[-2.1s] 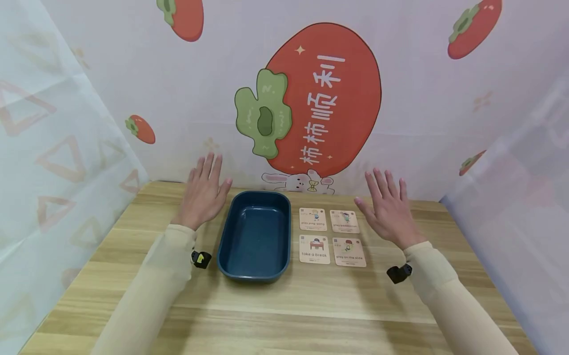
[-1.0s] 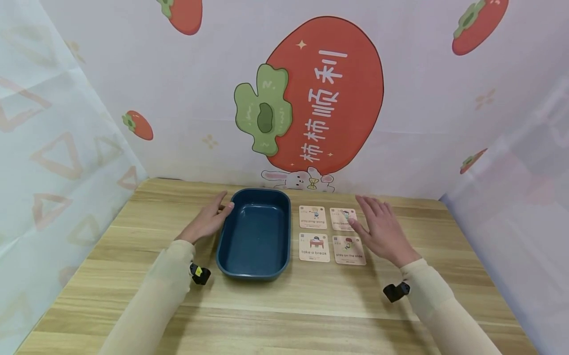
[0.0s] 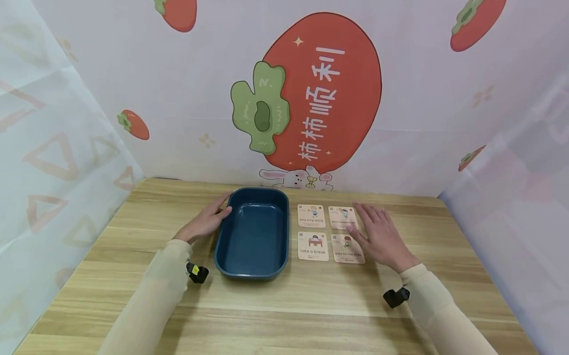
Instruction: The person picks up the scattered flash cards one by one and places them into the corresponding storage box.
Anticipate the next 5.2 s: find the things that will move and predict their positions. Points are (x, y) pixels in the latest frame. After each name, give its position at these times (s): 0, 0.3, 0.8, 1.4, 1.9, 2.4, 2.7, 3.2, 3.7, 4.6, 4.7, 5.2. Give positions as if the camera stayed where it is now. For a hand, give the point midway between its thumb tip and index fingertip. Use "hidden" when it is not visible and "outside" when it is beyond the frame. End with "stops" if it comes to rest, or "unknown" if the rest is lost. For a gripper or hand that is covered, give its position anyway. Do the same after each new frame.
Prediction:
flash card with red-haired child in green: (348, 248) (348, 248) (348, 248) (348, 248) (347, 248) (347, 249) (349, 250) (351, 250) (352, 247) (345, 232) (343, 229) (332, 221)
right hand: (352, 216) (351, 224) (353, 243) (354, 250) (353, 250) (355, 251) (360, 246) (367, 243) (367, 243) (361, 229) (359, 228) (349, 221)

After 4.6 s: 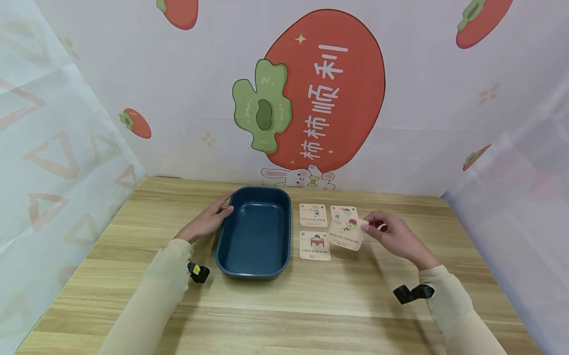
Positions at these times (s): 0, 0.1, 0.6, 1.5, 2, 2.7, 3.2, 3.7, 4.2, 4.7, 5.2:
flash card with red-haired child in green: (348, 232) (345, 229) (334, 221) (304, 208) (290, 209) (276, 214) (272, 223) (274, 227) (270, 229) (263, 236) (263, 236)
right hand: (364, 229) (362, 228) (351, 221) (321, 208) (306, 208) (291, 211) (286, 218) (284, 225) (282, 226) (283, 223) (289, 221)

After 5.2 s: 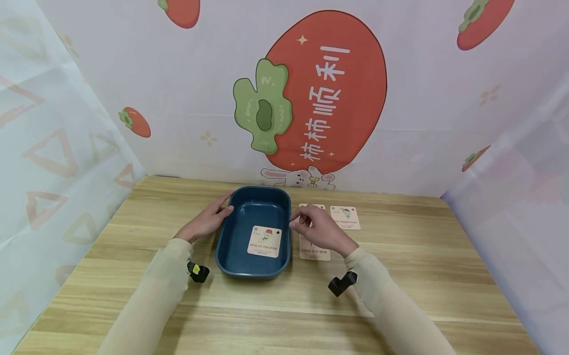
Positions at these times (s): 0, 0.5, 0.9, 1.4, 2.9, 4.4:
right hand: (291, 225) (302, 225) (312, 227) (320, 235) (321, 248) (322, 248)

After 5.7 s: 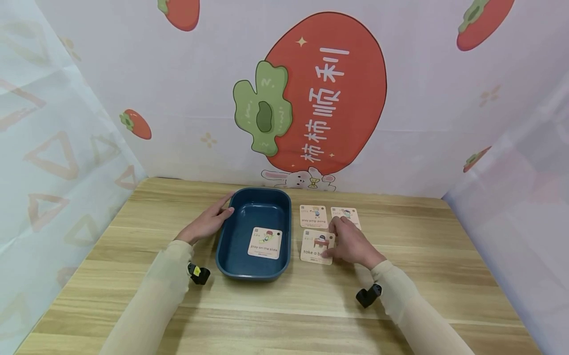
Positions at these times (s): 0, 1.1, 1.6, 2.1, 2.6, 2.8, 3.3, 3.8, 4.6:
"take a break" flash card: (317, 247) (318, 243) (319, 238) (318, 230) (313, 225) (310, 223) (301, 221) (291, 220) (279, 223)
right hand: (327, 246) (328, 239) (330, 234) (331, 228) (326, 223) (322, 222) (313, 220) (303, 219) (291, 221)

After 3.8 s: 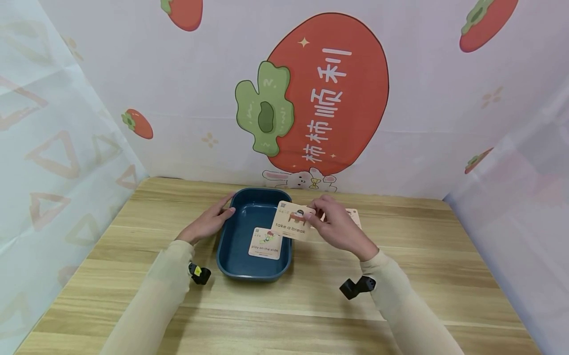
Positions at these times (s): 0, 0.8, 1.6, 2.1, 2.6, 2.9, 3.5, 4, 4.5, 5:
"take a break" flash card: (293, 221) (281, 223) (276, 228) (276, 236) (263, 257) stops
right hand: (305, 219) (293, 221) (286, 225) (283, 230) (284, 230) (286, 229) (298, 229) (308, 231) (321, 231) (331, 229)

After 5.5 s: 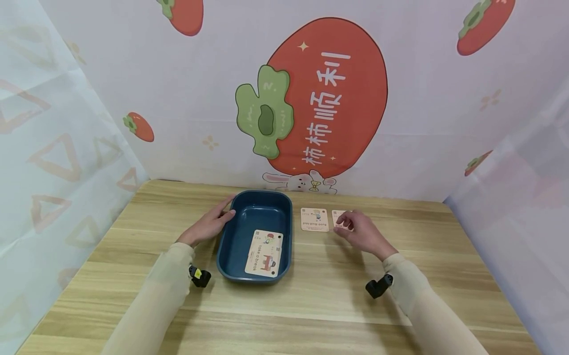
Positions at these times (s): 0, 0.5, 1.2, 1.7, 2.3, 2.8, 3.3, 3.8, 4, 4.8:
"play basketball" flash card: (340, 219) (340, 219) (340, 219) (347, 221) (346, 222) (348, 226) (348, 229) (348, 228) (348, 228) (344, 220)
right hand: (338, 229) (343, 227) (348, 224) (349, 223) (350, 223) (354, 226) (358, 226) (360, 225) (361, 224) (358, 216)

